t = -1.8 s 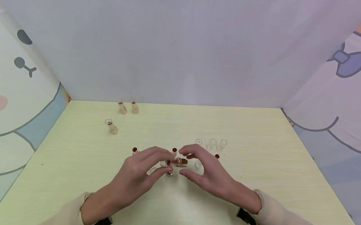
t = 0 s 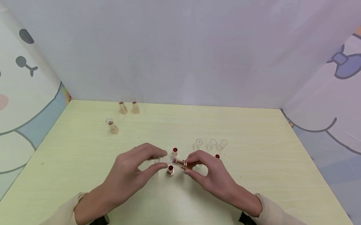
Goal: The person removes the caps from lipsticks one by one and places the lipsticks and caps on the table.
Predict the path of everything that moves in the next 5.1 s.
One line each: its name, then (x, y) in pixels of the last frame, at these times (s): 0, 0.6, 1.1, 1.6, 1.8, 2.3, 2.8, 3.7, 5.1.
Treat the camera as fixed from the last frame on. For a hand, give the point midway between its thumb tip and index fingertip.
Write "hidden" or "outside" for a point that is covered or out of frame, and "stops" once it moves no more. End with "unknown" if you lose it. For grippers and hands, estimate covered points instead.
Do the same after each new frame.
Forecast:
gold lipstick with red tip: (183, 164) (184, 165) (185, 165) (185, 167) (185, 167) (185, 167) (190, 162) (210, 153) (229, 150)
clear plastic lipstick cap: (162, 159) (155, 156) (143, 161) (141, 170) (141, 172) stops
left hand: (167, 165) (153, 162) (143, 168) (141, 174) (143, 176) (142, 177) (143, 178) (141, 174) (109, 125)
right hand: (184, 172) (186, 171) (188, 172) (188, 173) (188, 173) (188, 173) (193, 167) (210, 159) (230, 156)

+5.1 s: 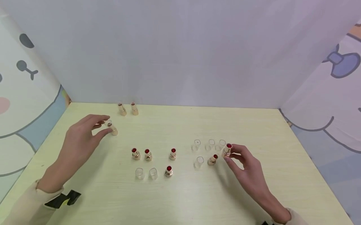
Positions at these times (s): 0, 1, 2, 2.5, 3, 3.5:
gold lipstick with red tip: (227, 150) (227, 153) (225, 159) stops
gold lipstick with red tip: (113, 129) (112, 129) (112, 129) (117, 127) (122, 128) (131, 134)
clear plastic lipstick cap: (110, 124) (109, 125) (108, 125) (111, 124) (116, 127) (123, 134)
left hand: (107, 126) (112, 127) (111, 126) (116, 127) (120, 130) (129, 139)
right hand: (227, 156) (227, 157) (225, 163) (225, 163) (227, 160) (227, 157)

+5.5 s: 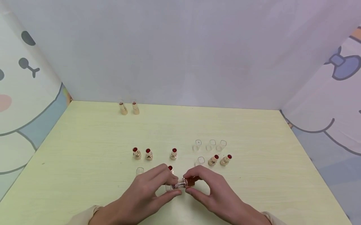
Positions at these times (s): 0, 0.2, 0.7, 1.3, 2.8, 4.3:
gold lipstick with red tip: (184, 183) (185, 184) (186, 187) (190, 182) (203, 176) (212, 174)
clear plastic lipstick cap: (174, 186) (175, 186) (175, 188) (171, 183) (148, 171) (137, 190)
left hand: (178, 194) (178, 194) (176, 198) (172, 192) (147, 177) (136, 195)
right hand: (185, 188) (185, 189) (186, 195) (193, 189) (202, 181) (210, 180)

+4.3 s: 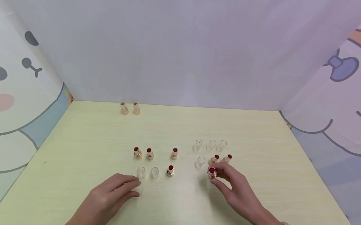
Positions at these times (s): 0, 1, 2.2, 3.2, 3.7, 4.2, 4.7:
gold lipstick with red tip: (212, 173) (214, 174) (214, 174) (212, 174) (211, 176) (209, 178) (207, 180)
clear plastic lipstick cap: (138, 189) hidden (139, 199) stops
left hand: (138, 193) (143, 207) (144, 201) (132, 155) (127, 136) (118, 117) (115, 106)
right hand: (211, 180) (212, 180) (210, 180) (208, 181) (207, 182) (207, 184) (205, 187)

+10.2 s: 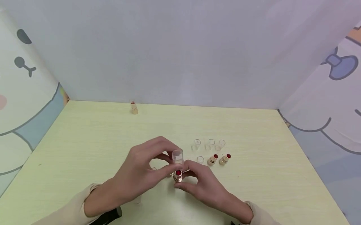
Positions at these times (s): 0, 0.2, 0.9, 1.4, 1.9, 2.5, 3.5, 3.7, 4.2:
gold lipstick with red tip: (178, 176) (178, 177) (181, 175) (194, 169) (205, 166) (215, 167) (221, 171) (220, 171) (219, 173)
clear plastic lipstick cap: (178, 157) (172, 155) (154, 147) (136, 142) (122, 153) (123, 166) (125, 173) stops
left hand: (180, 167) (175, 164) (157, 154) (139, 149) (124, 160) (124, 170) (123, 176) (115, 169) (107, 131)
right hand: (175, 184) (174, 187) (177, 184) (189, 177) (200, 175) (210, 174) (216, 176) (215, 178) (214, 180)

